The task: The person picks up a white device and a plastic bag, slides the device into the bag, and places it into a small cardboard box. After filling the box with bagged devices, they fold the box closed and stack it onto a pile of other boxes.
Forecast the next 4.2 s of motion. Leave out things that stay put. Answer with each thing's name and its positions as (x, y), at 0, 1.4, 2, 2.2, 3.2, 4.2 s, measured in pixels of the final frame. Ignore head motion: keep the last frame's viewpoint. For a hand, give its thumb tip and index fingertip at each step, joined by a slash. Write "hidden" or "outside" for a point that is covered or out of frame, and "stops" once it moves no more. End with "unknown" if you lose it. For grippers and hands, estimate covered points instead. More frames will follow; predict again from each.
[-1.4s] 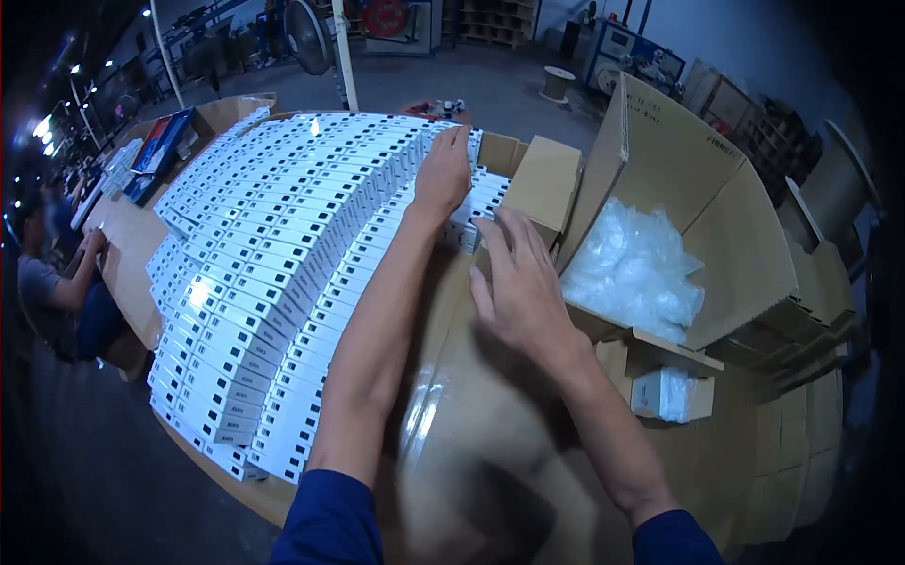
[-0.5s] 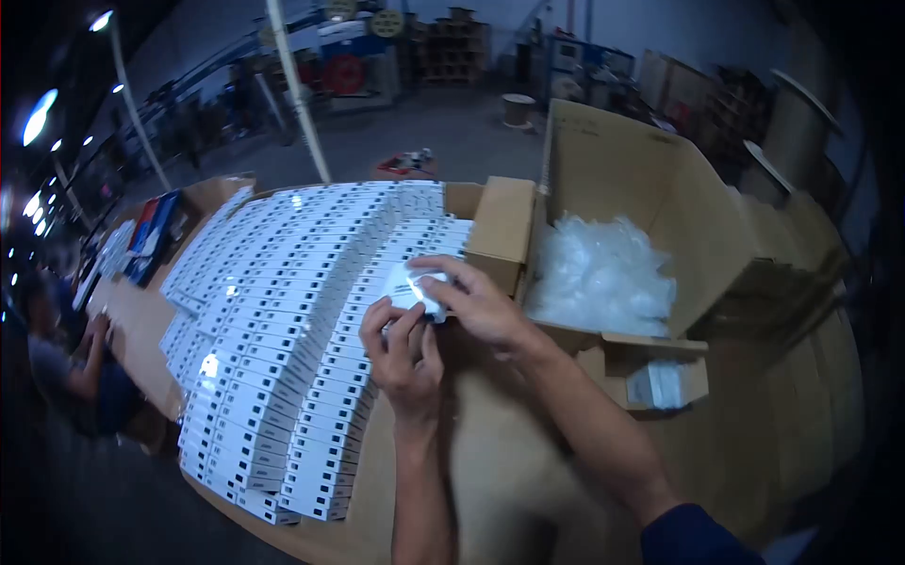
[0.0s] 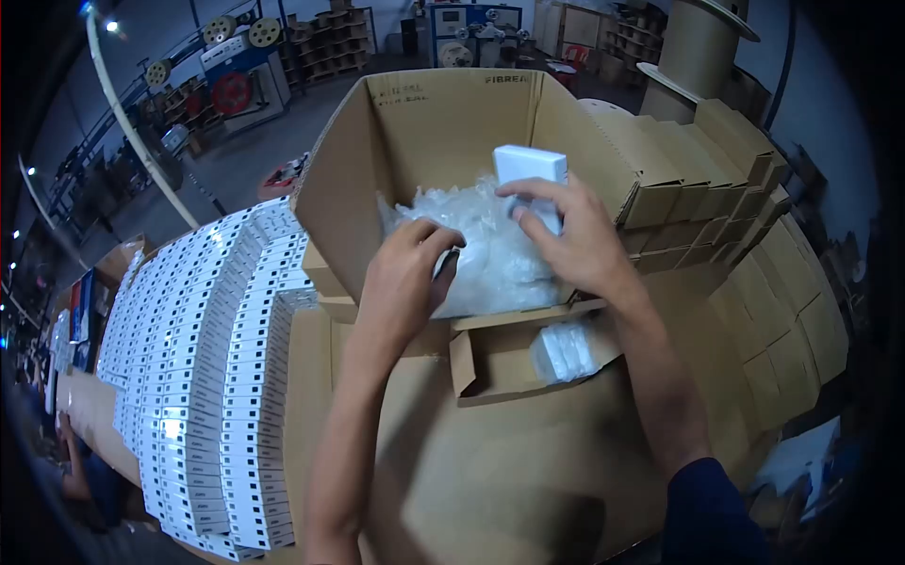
white square device: (532, 181) (555, 477) (549, 465) (573, 467) (560, 460) (587, 461)
clear plastic bag: hidden (492, 532) (497, 496) (516, 493) (519, 486) (534, 469)
left hand: (451, 262)/(454, 244) (470, 501)/(472, 486) (502, 502)/(500, 488) (489, 506)/(488, 497) (506, 467)/(497, 459) (515, 489)/(484, 454)
right hand: (523, 215)/(508, 195) (546, 522)/(530, 480) (532, 502)/(537, 490) (557, 496)/(553, 489) (548, 494)/(549, 483) (563, 485)/(569, 481)

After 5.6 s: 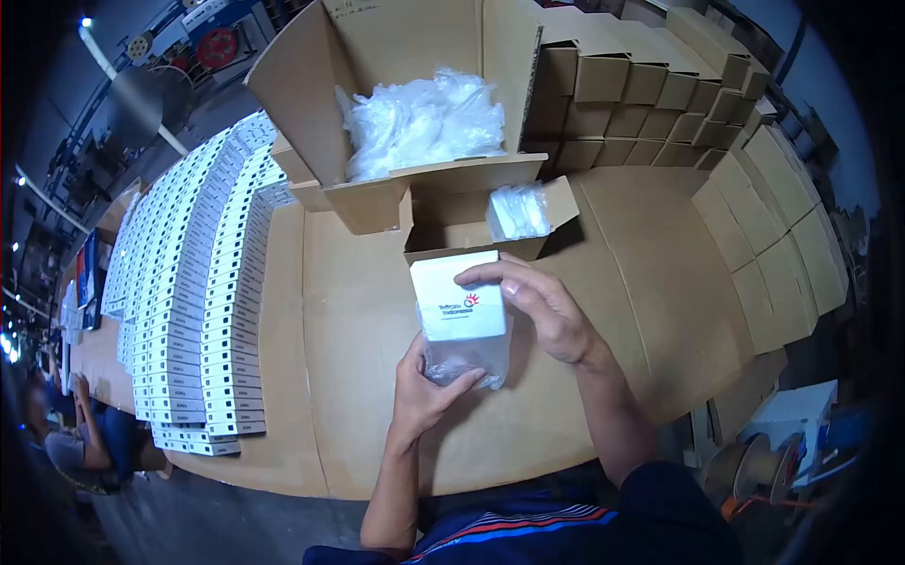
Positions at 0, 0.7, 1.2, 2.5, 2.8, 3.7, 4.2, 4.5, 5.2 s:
white square device: (460, 297) (492, 297) (455, 317) (457, 337) (460, 347) (498, 324) (502, 210) (488, 224) (483, 222)
clear plastic bag: (465, 356) (475, 357) (458, 348) (447, 330) (445, 336) (489, 312) (500, 201) (487, 218) (483, 218)
left hand: (482, 370)/(459, 329) (484, 374)/(463, 338) (416, 336)/(434, 316) (420, 322)/(439, 325) (418, 322)/(418, 299) (469, 354)/(447, 312) (473, 282)/(463, 240) (473, 290)/(466, 255) (245, 162)/(241, 151)
right hand: (506, 287)/(463, 279) (514, 279)/(522, 254) (504, 315)/(495, 304) (485, 350)/(479, 332) (475, 359)/(471, 334) (531, 344)/(539, 327) (503, 235)/(510, 216) (494, 235)/(499, 231) (262, 217)/(246, 180)

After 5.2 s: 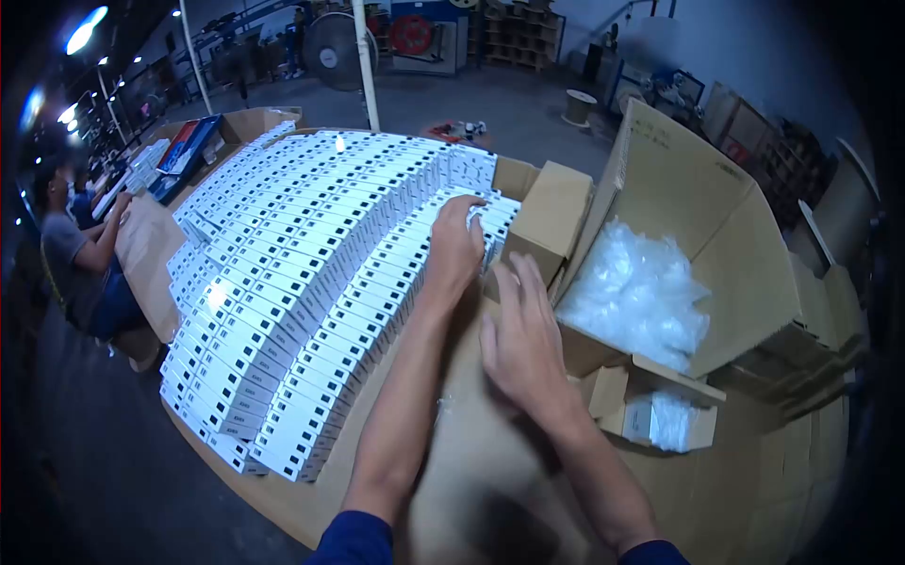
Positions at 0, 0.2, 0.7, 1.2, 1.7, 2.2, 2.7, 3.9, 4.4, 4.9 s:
white square device: (472, 169) (469, 162) (475, 189) (630, 346) (795, 245) (751, 396) (643, 532) (642, 528) (640, 527) (639, 536)
clear plastic bag: hidden hidden hidden hidden hidden (687, 406) (592, 501) (600, 548) (606, 547) (599, 540)
left hand: (478, 215)/(479, 200) (485, 176)/(489, 153) (467, 207)/(465, 190) (557, 411)/(563, 398) (679, 285)/(673, 274) (661, 401)/(658, 390) (572, 506)/(575, 493) (602, 540)/(627, 537) (599, 541)/(620, 539) (592, 526)/(598, 521)
right hand: (493, 315)/(503, 264) (482, 266)/(495, 220) (469, 261)/(481, 206) (611, 368)/(595, 360) (778, 247)/(773, 229) (711, 426)/(711, 387) (622, 532)/(607, 532) (607, 539)/(615, 532) (606, 539)/(615, 530) (607, 546)/(611, 537)

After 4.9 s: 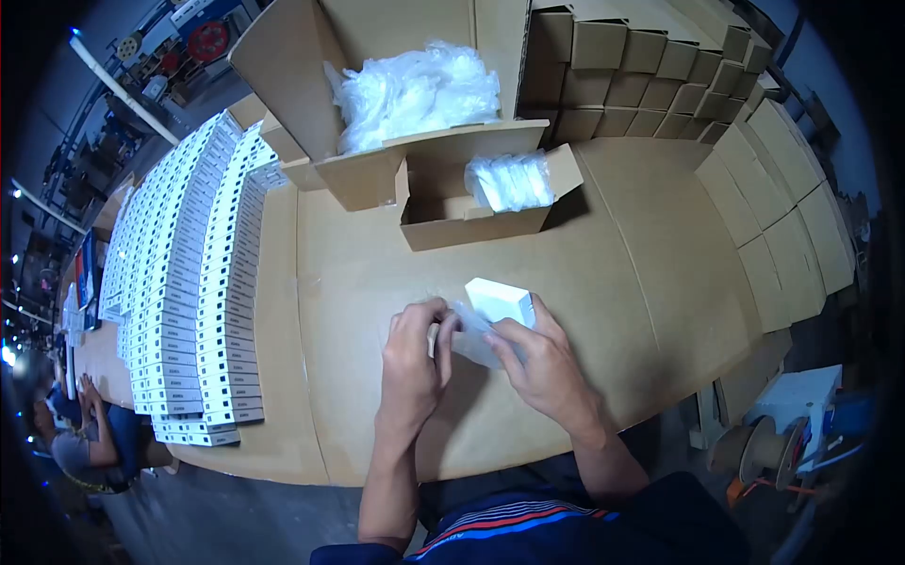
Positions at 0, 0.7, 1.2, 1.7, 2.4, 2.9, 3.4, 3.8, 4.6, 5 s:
white square device: (501, 309) (511, 342) (518, 309) (440, 283) (440, 306) (461, 324) (460, 326) (446, 332) (449, 340) (487, 189)
clear plastic bag: (472, 336) (455, 352) (458, 331) (471, 345) (452, 343) (455, 316) (446, 326) (440, 323) (436, 343) (479, 178)
left hand: (452, 323)/(445, 313) (429, 296)/(414, 250) (475, 361)/(447, 318) (476, 358)/(449, 321) (411, 332)/(427, 318) (407, 328)/(418, 292) (424, 319)/(434, 310) (404, 319)/(423, 317) (447, 352)/(443, 333) (442, 280)/(430, 239)
right hand: (490, 341)/(490, 328) (496, 369)/(506, 360) (506, 348)/(508, 326) (470, 300)/(445, 294) (488, 319)/(437, 265) (500, 302)/(495, 293) (477, 325)/(468, 302) (483, 329)/(472, 317) (475, 348)/(464, 328) (512, 222)/(519, 206)

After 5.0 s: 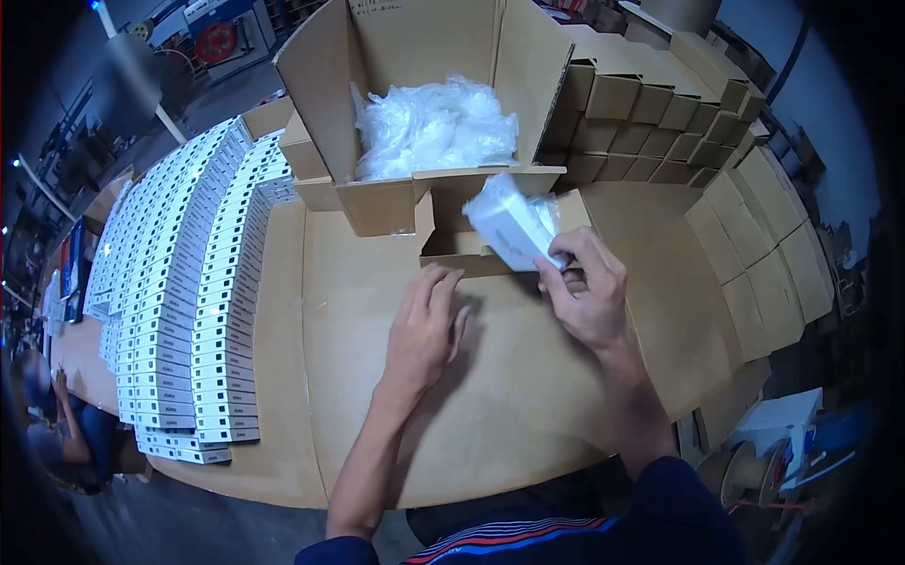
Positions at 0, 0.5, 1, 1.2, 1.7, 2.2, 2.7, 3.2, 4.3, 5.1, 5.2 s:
white square device: (512, 229) (494, 222) (490, 231) stops
clear plastic bag: (505, 218) (490, 210) (489, 225) stops
white square device: hidden hidden hidden hidden (268, 185) (265, 181) (279, 199) (474, 52) (433, 37) (462, 18) (472, 59)
clear plastic bag: hidden hidden hidden hidden hidden hidden hidden hidden (411, 82) (412, 45) (412, 60)
left hand: (462, 311)/(457, 272) (477, 297)/(487, 257) (471, 301)/(483, 269) (452, 307)/(464, 279) (270, 195)/(262, 172) (267, 207)/(264, 194) (292, 233)/(266, 221) (426, 133)/(419, 124) (405, 50)/(396, 53) (392, 39)/(390, 52) (379, 59)/(388, 73)
right hand: (539, 262)/(549, 248) (499, 245)/(505, 232) (492, 241)/(500, 242) (493, 241)/(503, 247) (280, 231)/(258, 191) (297, 207)/(283, 168) (282, 204)/(274, 211) (473, 72)/(457, 60) (425, 63)/(427, 48) (448, 25)/(454, 40) (445, 68)/(460, 77)

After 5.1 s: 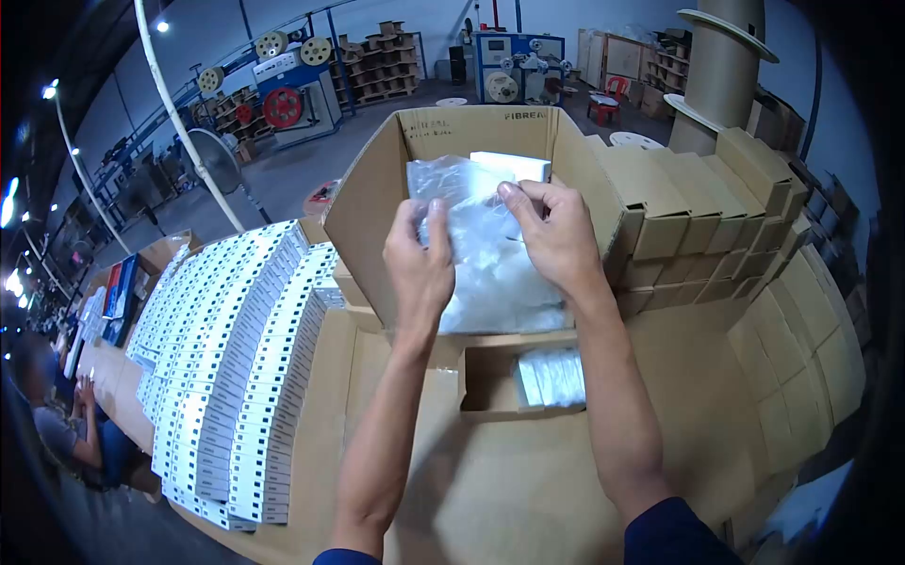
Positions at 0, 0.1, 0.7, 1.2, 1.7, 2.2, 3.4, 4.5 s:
white square device: (511, 184) (518, 245) (516, 492) (518, 513) (549, 503) (579, 483) (479, 498) (477, 495)
clear plastic bag: (460, 212) (457, 244) (480, 522) (504, 531) (495, 514) (494, 521) (489, 520) (477, 507)
left hand: (440, 204)/(439, 211) (424, 244)/(434, 254) (447, 531)/(420, 523) (496, 526)/(486, 523) (417, 489)/(406, 464) (498, 530)/(483, 512) (497, 530)/(482, 505) (437, 503)/(451, 481)
right hand: (495, 196)/(502, 207) (490, 261)/(505, 261) (509, 520)/(508, 509) (514, 538)/(516, 526) (539, 524)/(542, 520) (591, 498)/(598, 470) (520, 502)/(491, 486) (516, 496)/(514, 488)

